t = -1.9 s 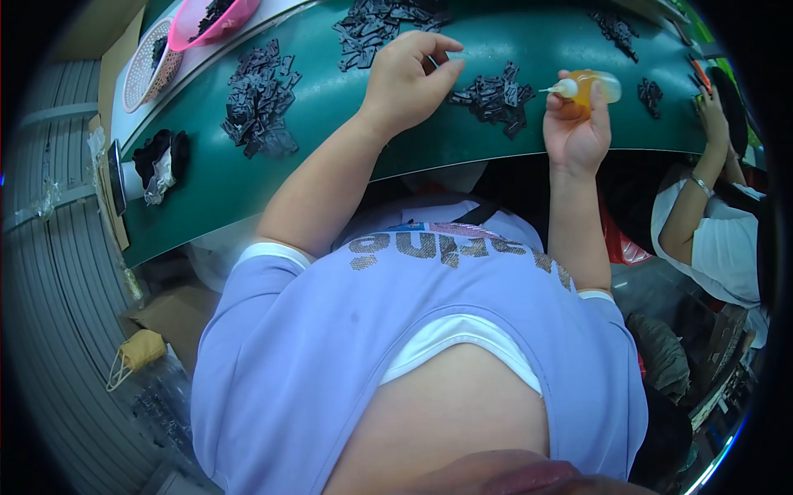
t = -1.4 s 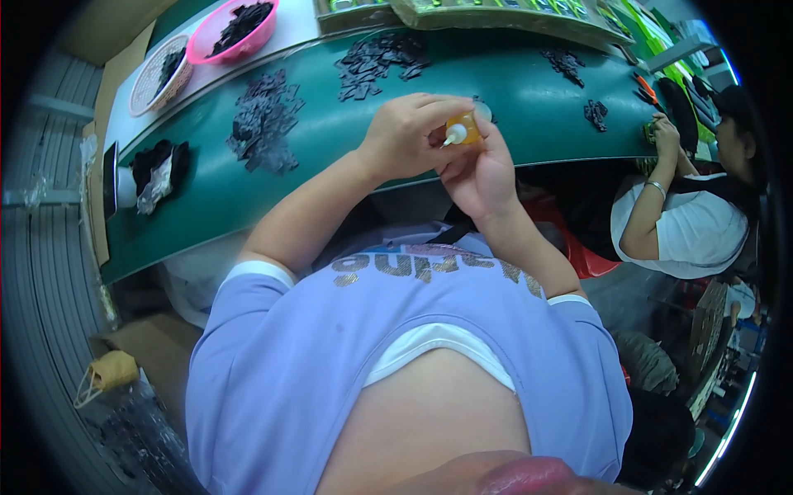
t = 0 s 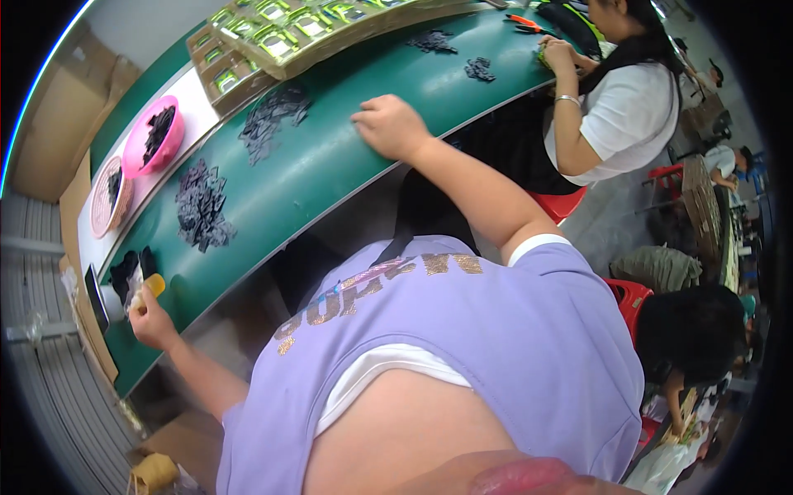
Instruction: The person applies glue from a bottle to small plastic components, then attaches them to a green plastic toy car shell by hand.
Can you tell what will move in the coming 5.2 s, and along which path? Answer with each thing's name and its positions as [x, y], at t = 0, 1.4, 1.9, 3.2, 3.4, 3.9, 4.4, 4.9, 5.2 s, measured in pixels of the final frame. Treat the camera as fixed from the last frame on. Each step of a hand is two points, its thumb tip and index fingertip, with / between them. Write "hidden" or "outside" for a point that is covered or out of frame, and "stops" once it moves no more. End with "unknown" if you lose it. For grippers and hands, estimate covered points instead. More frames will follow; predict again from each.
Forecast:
large cardboard tray of green car shells: [341, 19] [341, 19] [341, 19] outside outside outside [325, 0] [305, 16] [278, 10]
small black plastic part: hidden hidden hidden hidden hidden hidden hidden [494, 82] [511, 93]
left hand: [144, 283]/[142, 296] [159, 287]/[136, 305] [264, 59]/[258, 61] [236, 45]/[233, 49] [240, 46]/[238, 53] [258, 69]/[249, 66] [325, 92]/[300, 68] [291, 110]/[270, 88] [277, 121]/[266, 115]
right hand: [361, 125]/[358, 120] [424, 118]/[422, 114] [422, 122]/[420, 117] [425, 125]/[422, 119] [424, 126]/[422, 119] [430, 109]/[432, 107] [480, 54]/[481, 55] [495, 85]/[508, 92] [509, 96]/[515, 104]

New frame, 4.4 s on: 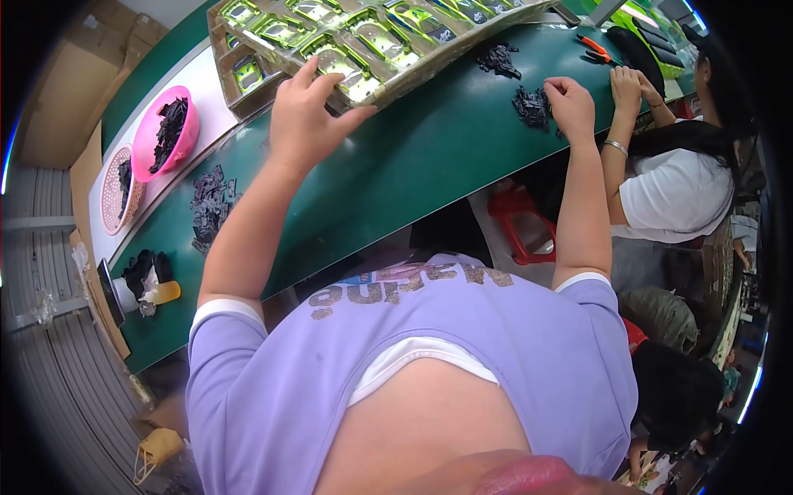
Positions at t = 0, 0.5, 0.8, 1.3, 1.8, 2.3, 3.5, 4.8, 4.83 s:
large cardboard tray of green car shells: [378, 25] [363, 37] [389, 42] stops
green toy car shell: [248, 74] [248, 74] [248, 74] [261, 110] [278, 155] [327, 206] [333, 227] [339, 220] [339, 220]
small black plastic part: hidden [551, 109] [566, 124] [528, 128] [462, 140] [378, 184] [333, 211] stops
left hand: [365, 110]/[337, 76] [323, 128]/[299, 99] [306, 134]/[294, 124] [268, 67]/[255, 67] [271, 170]/[272, 133] [323, 213]/[293, 185] [319, 234]/[306, 225] [325, 216]/[324, 204] [325, 216]/[324, 204]
right hand: [547, 83]/[546, 82] [552, 114]/[564, 122] [563, 126]/[567, 135] [529, 131]/[531, 125] [472, 141]/[468, 131] [387, 187]/[382, 176] [349, 208]/[343, 203] [343, 210]/[341, 206] [342, 210]/[340, 206]

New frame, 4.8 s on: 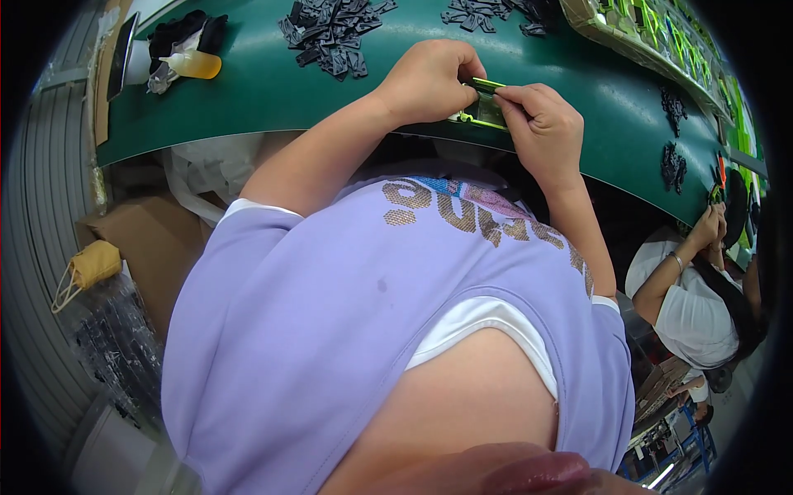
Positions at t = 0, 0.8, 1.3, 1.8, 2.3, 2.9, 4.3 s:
green toy car shell: [483, 105] [478, 106] [495, 92] [490, 93] [492, 94] [511, 103] [500, 102]
small black plastic part: hidden hidden hidden [679, 108] [691, 129] [542, 116] hidden
left hand: [468, 90]/[474, 78] [471, 86]/[475, 78] [477, 103]/[481, 61] [464, 111]/[479, 66] [468, 111]/[479, 67] [480, 111]/[505, 74] [485, 112]/[507, 79]
right hand: [503, 99]/[504, 95] [502, 101]/[510, 99] [603, 85]/[606, 90] [680, 112]/[680, 108] [695, 135]/[696, 122] [557, 121]/[550, 105] [523, 119]/[514, 114]

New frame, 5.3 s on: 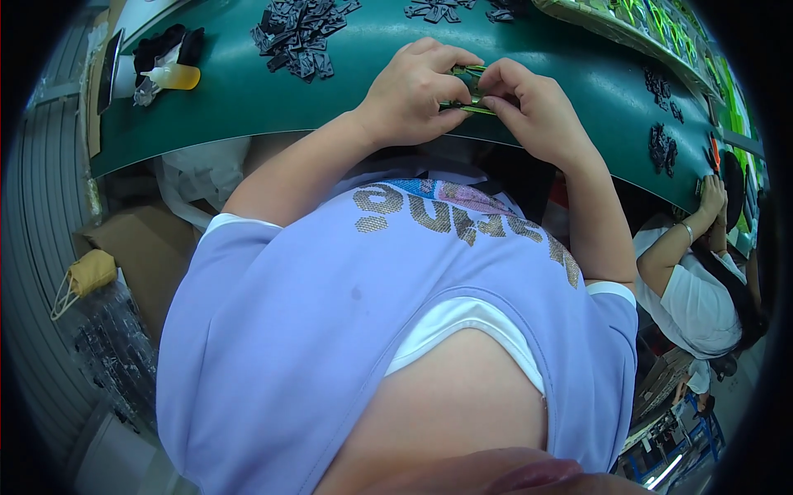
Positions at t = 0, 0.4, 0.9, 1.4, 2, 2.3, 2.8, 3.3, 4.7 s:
green toy car shell: [472, 89] [471, 92] [473, 99] [466, 88] [474, 71] [523, 97] [518, 120] [515, 121] [501, 51]
left hand: [459, 108]/[461, 99] [457, 110]/[462, 102] [464, 106]/[465, 96] [452, 109]/[457, 98] [466, 90]/[467, 70] [516, 52]/[534, 42] [507, 60]/[527, 79] [505, 60]/[521, 77] [479, 10]/[469, 9]
right hand: [490, 103]/[489, 87] [490, 104]/[487, 92] [479, 111]/[480, 92] [479, 111]/[477, 94] [498, 98]/[504, 66] [540, 93]/[536, 79] [539, 93]/[538, 86] [541, 90]/[541, 85] [487, 105]/[505, 89]

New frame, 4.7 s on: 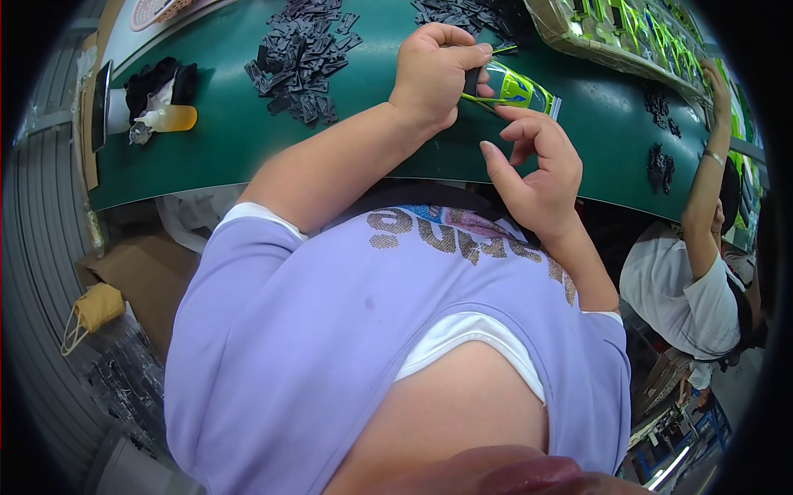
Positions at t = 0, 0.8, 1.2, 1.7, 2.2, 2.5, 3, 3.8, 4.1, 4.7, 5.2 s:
green toy car shell: [506, 89] [509, 77] [506, 57] [509, 66] [520, 80] [514, 72] [520, 76] [510, 70] [508, 57] [493, 91] outside
left hand: [484, 44]/[474, 43] [493, 34]/[482, 39] [487, 20]/[464, 33] [487, 21]/[460, 32] [500, 38]/[471, 48] [494, 33]/[468, 46] [505, 48]/[469, 54] [481, 30]/[471, 48] [476, 21]/[471, 39] [490, 28]/[494, 62] outside/[447, 0]
right hand: [493, 150]/[511, 135] [485, 139]/[502, 119] [482, 127]/[500, 100] [490, 147]/[506, 122] [505, 103]/[492, 120] [504, 99]/[491, 123] [503, 100]/[489, 121] [498, 116]/[509, 107] [497, 104]/[507, 96] [493, 127]/[508, 49] [553, 90]/[596, 48]

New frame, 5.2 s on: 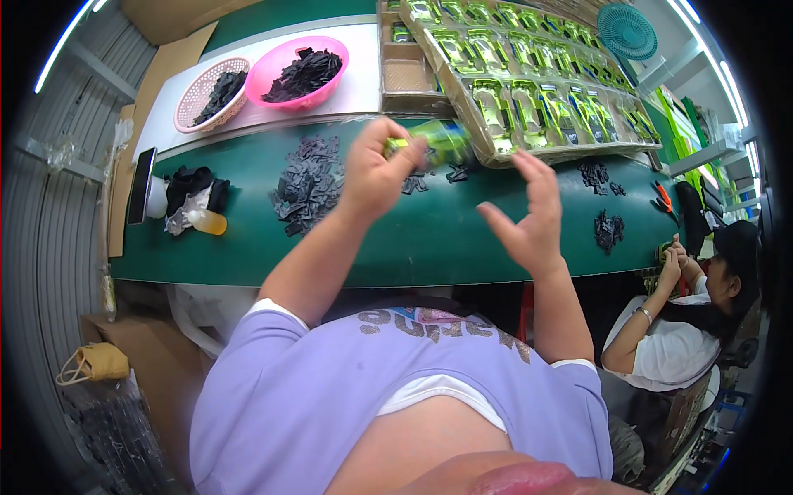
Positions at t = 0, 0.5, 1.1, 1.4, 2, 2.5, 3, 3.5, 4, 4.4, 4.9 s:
large cardboard tray of green car shells: [533, 77] [533, 77] [549, 89] [557, 82] [553, 64] [562, 69] [575, 114] [582, 162] stops
green toy car shell: [430, 146] [396, 62] [405, 65] [405, 65] [405, 65] [405, 65] [405, 65] [405, 65] [405, 65] hidden hidden
green toy car shell: hidden hidden hidden hidden hidden hidden [374, 69] [441, 202] [458, 215] [448, 216] [456, 232]
small black plastic part: hidden hidden hidden hidden hidden hidden hidden hidden [619, 229] [637, 235] [566, 239]
left hand: [425, 145]/[412, 149] [411, 86]/[396, 87] [477, 101]/[459, 95] [456, 59]/[444, 60] [458, 80]/[446, 74] [451, 65]/[428, 65] [390, 48]/[380, 58] [429, 224]/[439, 185] [448, 227]/[455, 211] [436, 204]/[439, 180] [442, 208]/[455, 196]
right hand: [491, 202]/[517, 159] [529, 194]/[541, 177] [552, 139]/[538, 139] [542, 117]/[528, 112] [567, 105]/[547, 97] [570, 95]/[556, 101] [610, 173]/[597, 171] [597, 245]/[598, 248] [618, 234]/[624, 223] [637, 237]/[647, 229] [570, 243]/[566, 226]

